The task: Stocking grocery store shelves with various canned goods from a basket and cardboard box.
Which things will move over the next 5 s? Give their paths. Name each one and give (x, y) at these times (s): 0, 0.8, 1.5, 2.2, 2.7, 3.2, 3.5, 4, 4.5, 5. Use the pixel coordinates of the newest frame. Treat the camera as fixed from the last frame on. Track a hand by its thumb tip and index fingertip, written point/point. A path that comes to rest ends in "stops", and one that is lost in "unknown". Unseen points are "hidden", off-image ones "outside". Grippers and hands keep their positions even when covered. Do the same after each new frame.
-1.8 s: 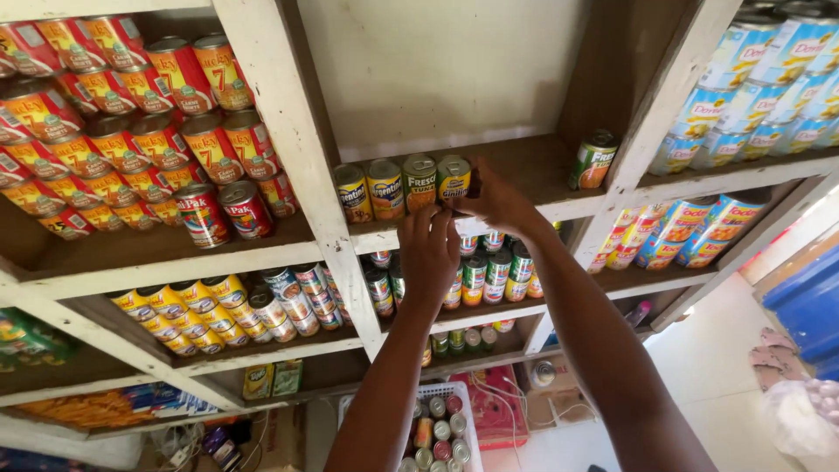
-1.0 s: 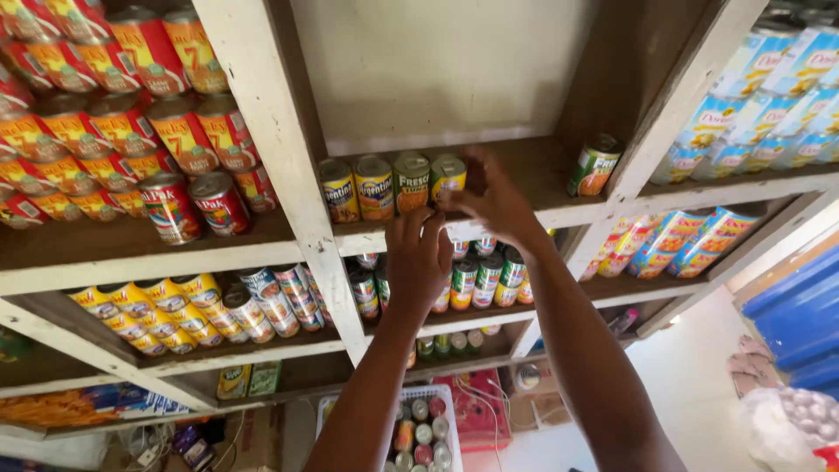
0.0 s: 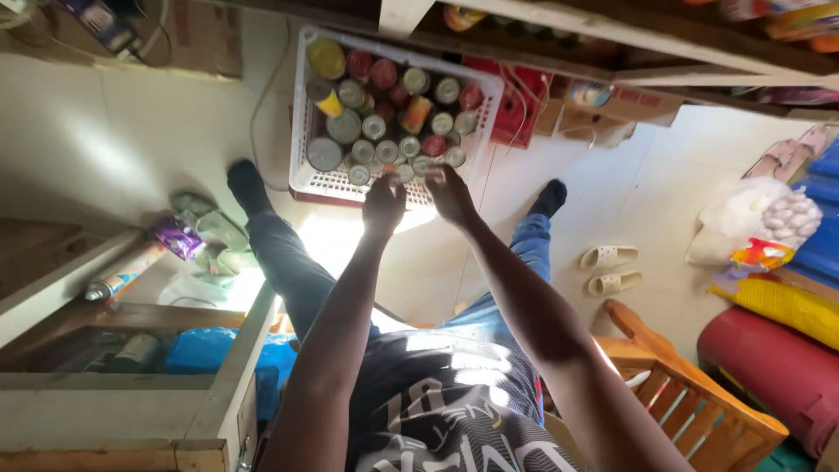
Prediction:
yellow and green Giniling can: hidden (340, 88) (428, 162) hidden hidden hidden hidden hidden hidden hidden
left hand: (401, 185)/(397, 177) (359, 98)/(325, 84) (410, 181)/(401, 155) unknown
right hand: (427, 180)/(428, 168) (372, 120)/(352, 85) (429, 182)/(433, 144) unknown

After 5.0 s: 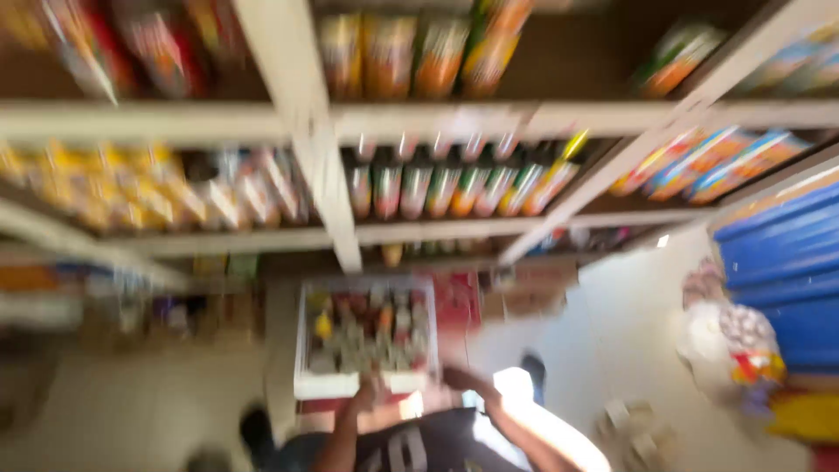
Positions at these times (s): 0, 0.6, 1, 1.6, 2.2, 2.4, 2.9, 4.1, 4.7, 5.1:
dark green mackerel can: hidden hidden hidden (376, 318) (408, 279) (430, 260) (570, 47) (549, 8) (556, 2) (552, 16)
Fresca tuna can: (679, 59) (679, 59) (679, 59) (679, 59) (679, 59) (679, 59) (679, 59) (679, 59) (679, 59) (665, 39)
left hand: (389, 344)/(380, 340) (383, 361)/(382, 358) (369, 316)/(362, 300) (370, 336)/(360, 316) (415, 306)/(394, 285) (438, 288)/(413, 260) (545, 104)/(523, 50) (513, 98)/(515, 57) (511, 89)/(515, 56) (515, 99)/(519, 51)
right hand: (449, 350)/(446, 343) (389, 351)/(391, 346) (381, 310)/(384, 295) (377, 325)/(384, 309) (418, 286)/(418, 260) (438, 275)/(445, 236) (551, 82)/(569, 13) (533, 41)/outside (534, 47)/outside (694, 18)/outside

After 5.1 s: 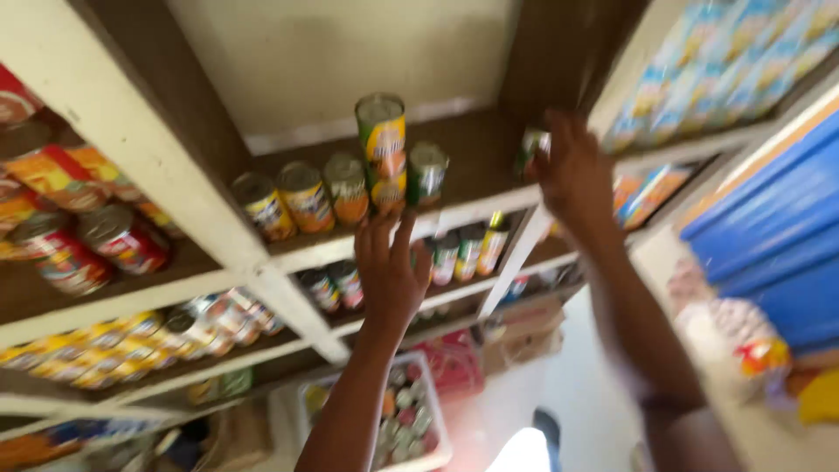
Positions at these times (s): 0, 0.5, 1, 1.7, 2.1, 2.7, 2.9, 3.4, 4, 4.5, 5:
Fresca tuna can: (534, 151) (524, 138) (390, 170) (328, 138) (325, 143) (299, 194) stops
yellow Argentina meat can: (389, 401) (389, 401) (389, 401) (389, 401) (389, 401) (389, 401) (389, 401) (389, 401) (391, 401) (390, 401) (402, 418)
left hand: (418, 242)/(410, 213) (522, 229)/(511, 198) (416, 215)/(369, 178) (348, 214)/(322, 179) (352, 223)/(326, 191) (428, 452)/(422, 444) (437, 465)/(431, 454) outside (389, 412)/(385, 404) (373, 401)/(382, 403) (380, 422)/(387, 414)
right hand: (532, 157)/(542, 118) (520, 159)/(532, 138) (398, 203)/(375, 120) (313, 132)/(337, 93) (310, 134)/(327, 85) (455, 450)/(453, 448) outside outside (396, 422)/(393, 412) (394, 406)/(390, 388) (395, 417)/(396, 400)

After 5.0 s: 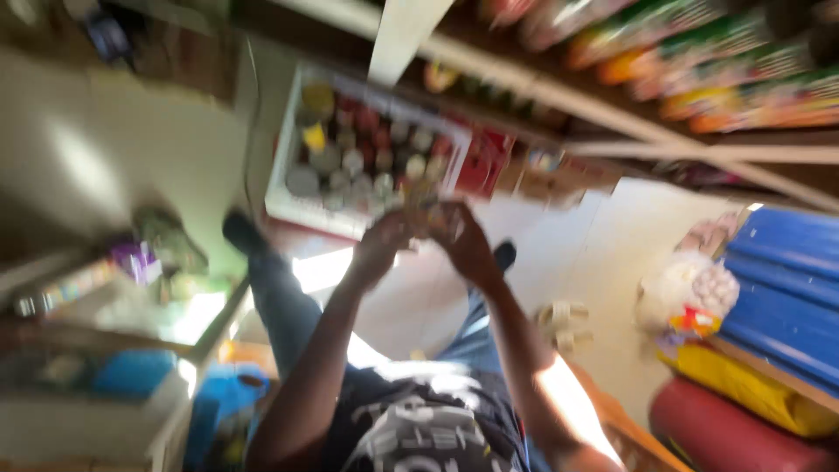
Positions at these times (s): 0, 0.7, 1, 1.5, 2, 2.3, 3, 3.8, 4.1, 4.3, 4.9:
yellow Argentina meat can: (422, 220) (580, 241) outside hidden hidden hidden hidden hidden hidden hidden hidden
left hand: (408, 225)/(417, 215) (566, 308)/(561, 244) unknown
right hand: (428, 230)/(436, 207) (626, 344)/(657, 253) unknown

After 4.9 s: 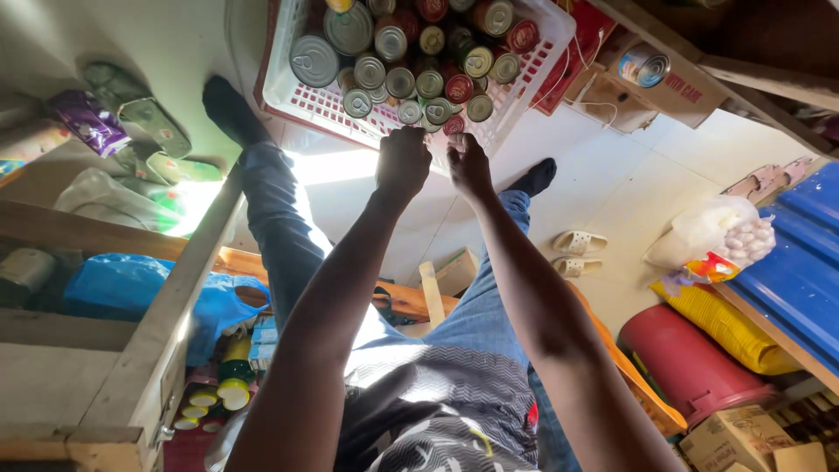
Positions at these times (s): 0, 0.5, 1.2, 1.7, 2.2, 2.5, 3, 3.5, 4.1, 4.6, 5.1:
small yellow can: hidden hidden (464, 113) (482, 101) (464, 100) (471, 133) outside hidden hidden hidden hidden
left hand: (424, 148)/(425, 132) (431, 146)/(420, 131) (432, 137)/(425, 127) (436, 155)/(434, 138) (437, 156)/(432, 134) (447, 143)/(439, 120) outside unknown
right hand: (449, 148)/(452, 139) (447, 143)/(455, 122) (469, 113)/(488, 93) (485, 99)/(496, 77) (448, 96)/(500, 76) (453, 141)/(495, 107) outside unknown

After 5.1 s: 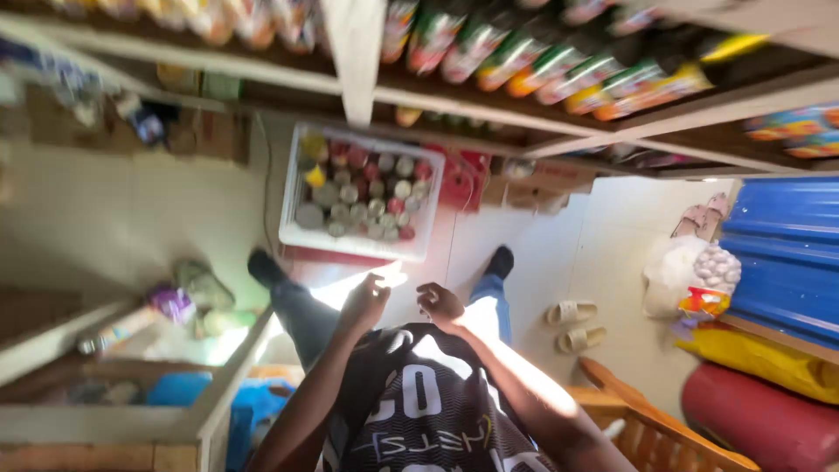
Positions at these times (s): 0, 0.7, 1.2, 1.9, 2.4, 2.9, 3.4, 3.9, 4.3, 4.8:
Fresca tuna can: hidden (384, 225) (382, 233) (495, 224) outside outside outside outside outside hidden
left hand: (388, 288)/(380, 279) (381, 233)/(375, 218) (386, 239)/(378, 235) (489, 256)/(477, 212) (804, 190)/(833, 99) outside outside outside outside (464, 247)/(464, 233)
right hand: (421, 298)/(418, 289) (391, 237)/(386, 221) (391, 252)/(386, 243) (502, 261)/(517, 218) (807, 188)/(833, 137) outside outside outside outside (597, 185)/(589, 167)

